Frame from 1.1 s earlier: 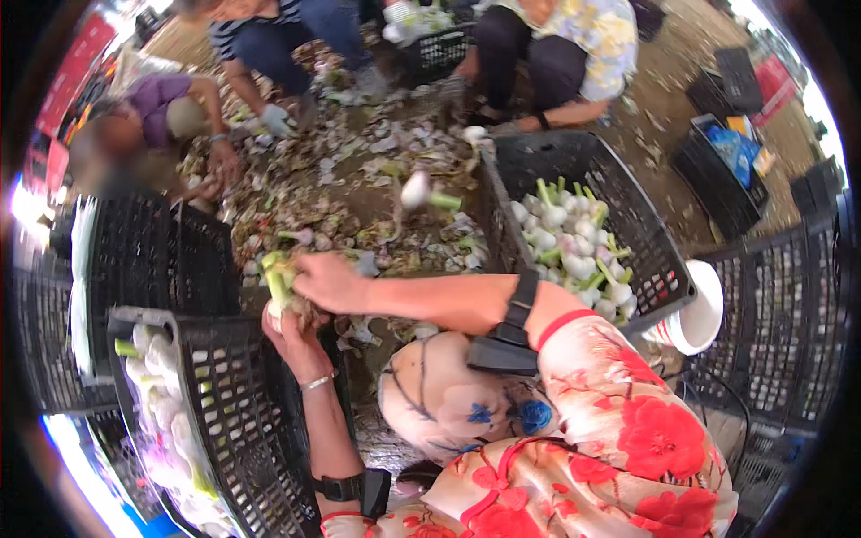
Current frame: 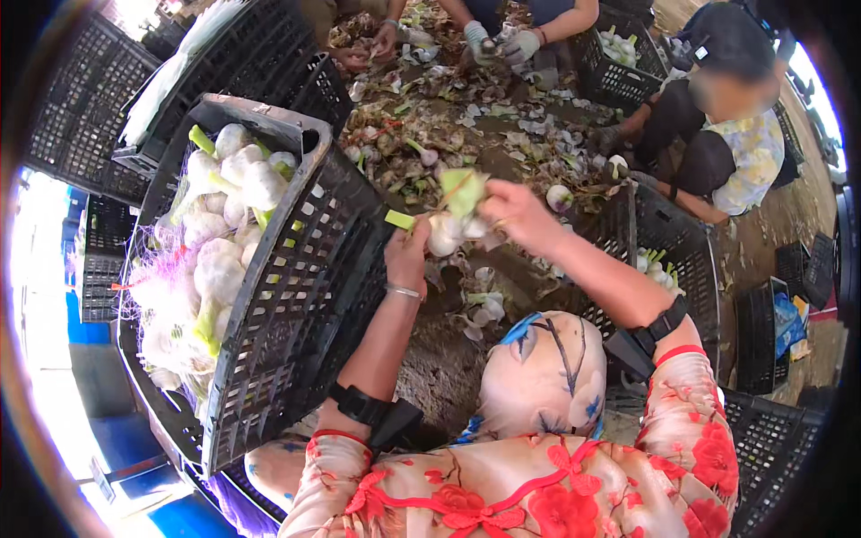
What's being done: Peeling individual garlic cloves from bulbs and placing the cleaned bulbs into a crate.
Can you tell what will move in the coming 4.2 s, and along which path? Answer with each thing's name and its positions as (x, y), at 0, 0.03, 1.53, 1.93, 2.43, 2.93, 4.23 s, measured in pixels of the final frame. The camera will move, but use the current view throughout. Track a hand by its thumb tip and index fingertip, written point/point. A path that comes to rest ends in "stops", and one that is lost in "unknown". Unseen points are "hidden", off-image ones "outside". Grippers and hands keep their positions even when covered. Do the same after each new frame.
garlic bulb with green stalk: (445, 233) (446, 233) (627, 39) hidden hidden hidden hidden
garlic bulb with green stalk: hidden hidden hidden hidden (478, 174) (442, 210) (457, 222)
left hand: (425, 219)/(425, 217) (424, 218)/(424, 217) (423, 251)/(431, 248) (446, 274)/(443, 258) (452, 279)/(451, 266) (465, 219)/(432, 183) (444, 220)/(459, 210)
right hand: (488, 208)/(481, 208) (492, 205)/(485, 205) (635, 53)/(627, 67) (493, 153)/(490, 152) (483, 157)/(485, 156) (463, 190)/(463, 198) (465, 210)/(457, 207)

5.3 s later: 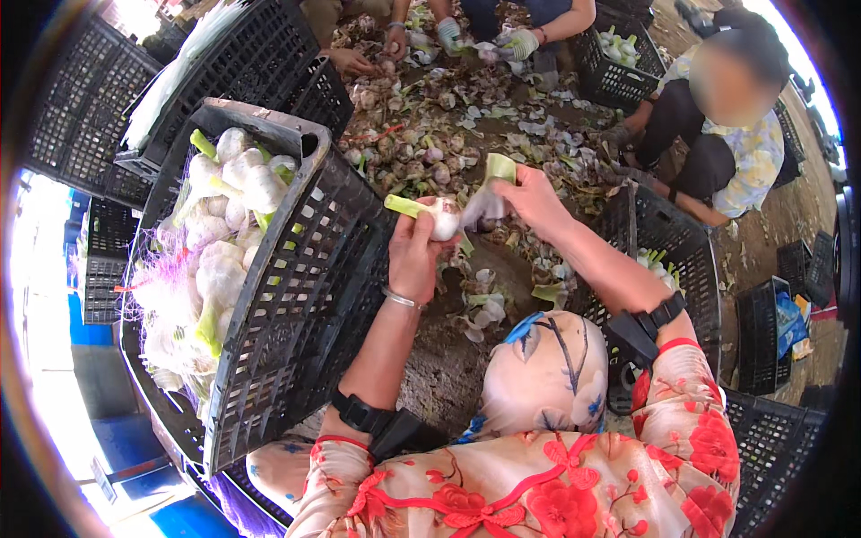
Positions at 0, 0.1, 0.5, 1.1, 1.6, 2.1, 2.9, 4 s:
garlic bulb with green stalk: (441, 219) (443, 220) (452, 225) (451, 232) (455, 238) hidden hidden hidden
left hand: (425, 215)/(431, 198) (429, 213)/(436, 197) (446, 217)/(447, 201) (420, 212)/(444, 208) (428, 225)/(430, 217) (437, 248)/(444, 247) (450, 216)/(436, 201) (419, 224)/(442, 209)
right hand: (492, 184)/(488, 184) (503, 210)/(517, 201) (472, 214)/(474, 222) (508, 258)/(496, 247) (467, 225)/(452, 222) (589, 76)/(582, 88) (477, 168)/(463, 160) (464, 206)/(457, 201)

